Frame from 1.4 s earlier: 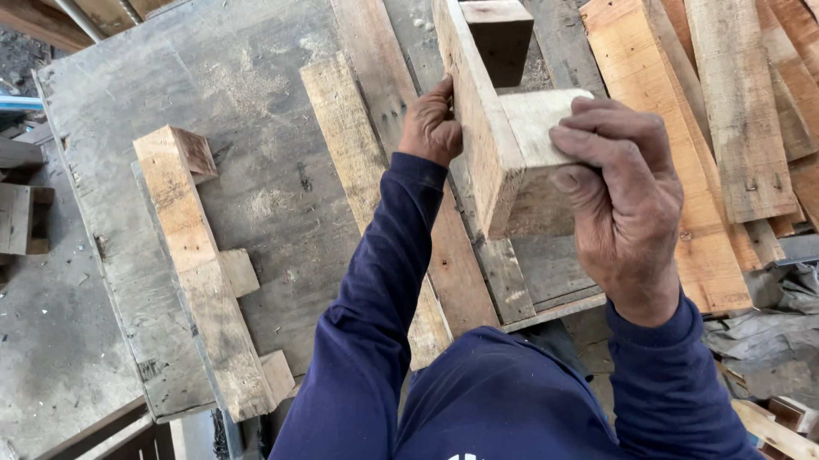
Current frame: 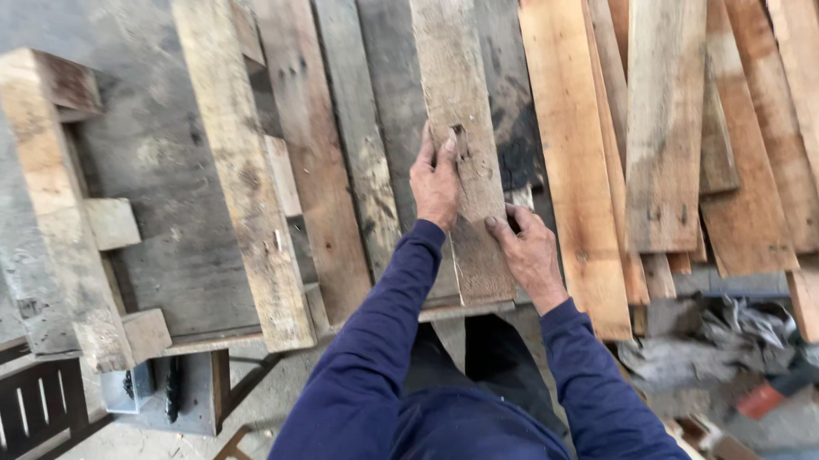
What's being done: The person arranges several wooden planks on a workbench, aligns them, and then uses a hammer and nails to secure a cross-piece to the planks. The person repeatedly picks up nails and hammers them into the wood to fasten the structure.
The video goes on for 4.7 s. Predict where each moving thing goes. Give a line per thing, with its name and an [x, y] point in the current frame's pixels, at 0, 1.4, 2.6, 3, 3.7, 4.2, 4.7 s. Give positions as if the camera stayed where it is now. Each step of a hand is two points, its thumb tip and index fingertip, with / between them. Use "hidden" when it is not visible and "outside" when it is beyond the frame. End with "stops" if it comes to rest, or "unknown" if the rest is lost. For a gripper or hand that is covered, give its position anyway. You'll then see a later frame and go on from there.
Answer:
pallet runner plank with blocks: [461, 141] [432, 130] [468, 155] [474, 132] [416, 147] [419, 154] [419, 154]
left hand: [450, 144]/[431, 127] [486, 64]/[473, 6] [483, 282]/[473, 264] [493, 282]/[478, 267] [480, 321]/[450, 286] [551, 316]/[556, 286] outside
right hand: [494, 224]/[505, 212] [468, 185]/[491, 158] [522, 301]/[527, 280] [512, 295]/[536, 253] [492, 342]/[500, 307] [579, 310]/[583, 292] outside

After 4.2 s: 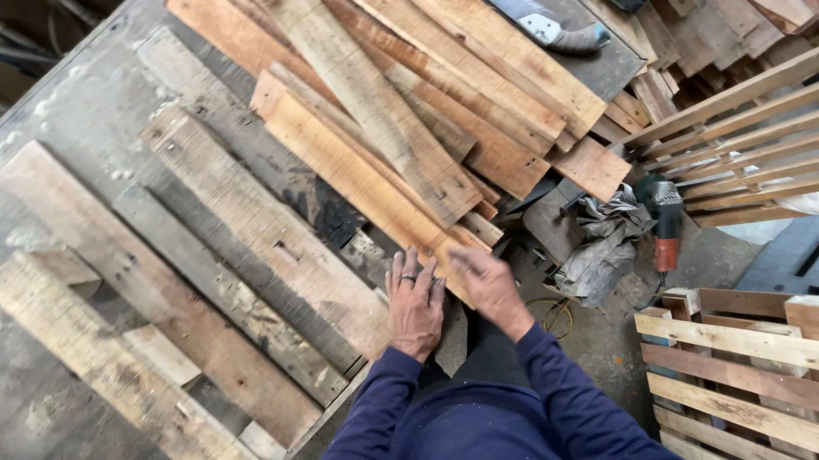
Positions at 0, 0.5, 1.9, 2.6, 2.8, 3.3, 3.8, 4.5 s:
pale yellowish plank: hidden outside outside outside [542, 33] [550, 9] [534, 14] [437, 137]
pale rough plank with knot: [473, 70] [525, 4] [450, 23] [454, 40] [457, 40] [446, 64] [412, 141] [408, 161]
tan plank with dark knots: [531, 57] outside [473, 48] [476, 80] stops
left hand: [442, 281]/[431, 258] [576, 87]/[542, 60] [519, 95]/[473, 73] [501, 99]/[463, 80] [504, 93]/[465, 83] [465, 79]/[448, 86] [402, 147]/[416, 139] [407, 161]/[402, 158]
right hand: [455, 264]/[451, 250] [615, 87]/[641, 47] [535, 30]/[529, 45] [581, 23]/[565, 11] [564, 102]/[560, 105] [572, 105]/[577, 87] [572, 101]/[564, 80] [479, 180]/[463, 158]

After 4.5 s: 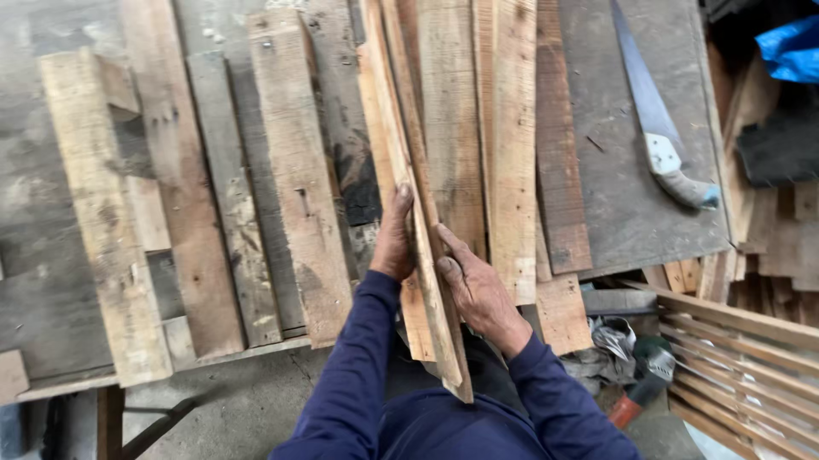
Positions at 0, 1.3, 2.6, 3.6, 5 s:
pale yellowish plank: [426, 204] [435, 196] [442, 207] [427, 214] [421, 174]
light orange plank: hidden [542, 146] hidden [530, 158] [516, 135]
pale rough plank with knot: [407, 192] [421, 187] [424, 198] [414, 209] [406, 174]
reddish brown plank: hidden [510, 126] [523, 160] [432, 200] [435, 205]
left hand: [404, 193]/[409, 181] [412, 185]/[428, 191] [419, 191]/[430, 195] [401, 191]/[438, 191] [442, 228]/[407, 197]
right hand: [447, 261]/[451, 226] [499, 240]/[512, 208] [540, 229]/[544, 212] [520, 261]/[543, 221] [521, 263]/[535, 240]

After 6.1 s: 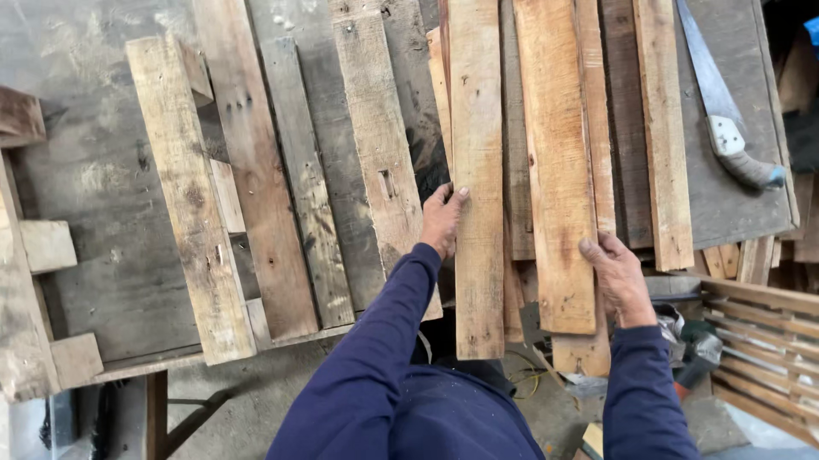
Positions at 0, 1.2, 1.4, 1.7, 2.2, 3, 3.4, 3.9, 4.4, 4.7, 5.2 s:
pale yellowish plank: [477, 179] [302, 206] [312, 272] [295, 278] [231, 296] [245, 332] [249, 331] [255, 331] [254, 328] [276, 320] [284, 310]
light orange plank: [557, 160] [527, 145] [318, 166] [174, 221] [168, 232] [214, 286] [217, 285] [208, 294] [243, 278] [272, 266] [274, 256]
left hand: [464, 194]/[465, 191] [265, 227]/[260, 226] [242, 284]/[233, 275] [274, 292]/[252, 275] [129, 342]/[107, 355] [112, 388]/[125, 379] [90, 372]/[44, 408] [66, 359]/[58, 370] [160, 295]/[137, 287] [363, 250]/[344, 211] [365, 237]/[344, 203]
right hand: [581, 244]/[582, 233] [515, 275]/[538, 227] [393, 290]/[386, 245] [289, 269]/[257, 234] [203, 227]/[200, 204] [267, 271]/[257, 255] [276, 273]/[261, 254] [251, 264]/[241, 249] [340, 270]/[335, 253] [480, 268]/[506, 248] [473, 248]/[484, 238]

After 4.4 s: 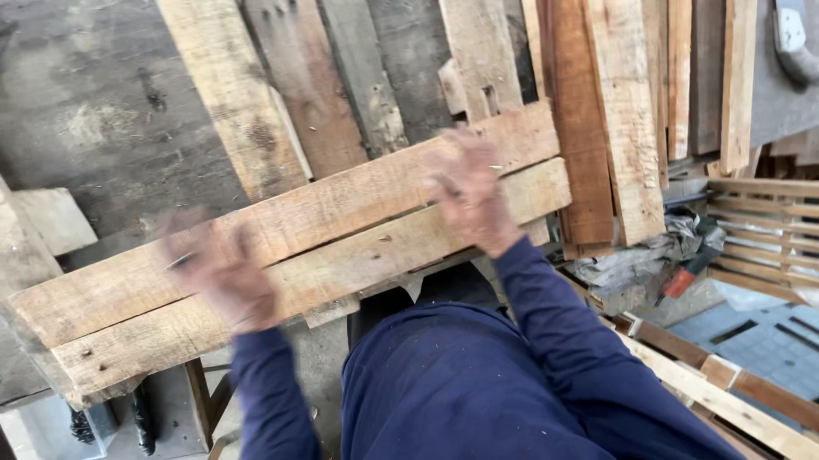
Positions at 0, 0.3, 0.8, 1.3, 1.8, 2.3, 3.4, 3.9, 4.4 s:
pale yellowish plank: [333, 271] [347, 262] [356, 249] [354, 248] [370, 252] [351, 248] [188, 45] hidden hidden
light orange plank: [307, 217] [332, 202] [337, 188] [328, 193] [344, 199] [243, 154] [317, 229] [377, 266] [396, 242]
left hand: [218, 248]/[180, 245] [445, 164]/[418, 123] [444, 151]/[413, 116] [411, 159]/[390, 125] [293, 204]/[258, 210] [175, 206]/[148, 234] [271, 242]/[236, 255] [348, 268]/[305, 256] [268, 307]/[267, 301]
right hand: [434, 186]/[430, 165] [562, 167]/[580, 145] [547, 151]/[549, 142] [542, 118]/[544, 111] [556, 115]/[559, 103] [461, 175]/[465, 136] [446, 218]/[439, 201] [568, 216]/[596, 197] [607, 171]/[607, 158]

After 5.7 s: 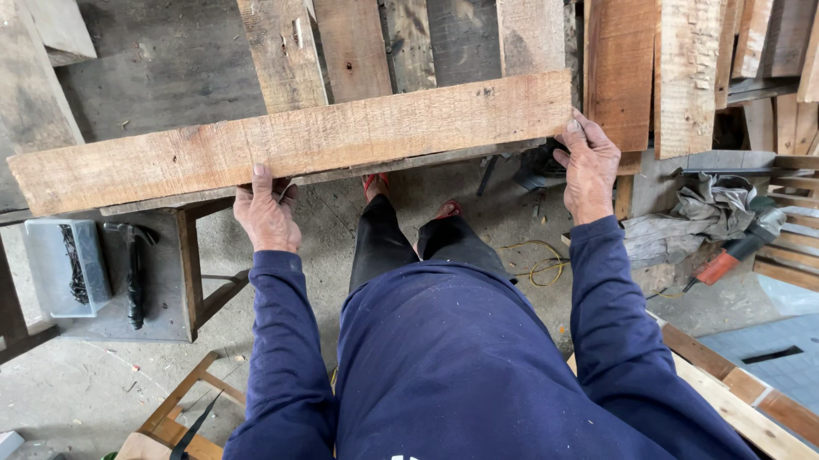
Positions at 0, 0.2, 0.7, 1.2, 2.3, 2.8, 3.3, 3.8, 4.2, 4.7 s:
light orange plank: [307, 141] [312, 139] [275, 153] [147, 174] [80, 215] hidden hidden hidden hidden hidden
handful of nails: hidden hidden hidden hidden hidden [51, 332] [74, 333] [51, 351] [63, 338] [38, 354]
left hand: [259, 165]/[262, 173] [266, 164]/[269, 168] [204, 210]/[204, 207] outside [45, 315]/[55, 308] [66, 357]/[65, 354] [61, 356]/[65, 351] [32, 359]/[60, 345] [40, 349]/[65, 333] [20, 366]/[44, 349]
right hand: [570, 124]/[570, 112] [578, 119]/[579, 107] [535, 107]/[531, 95] unknown

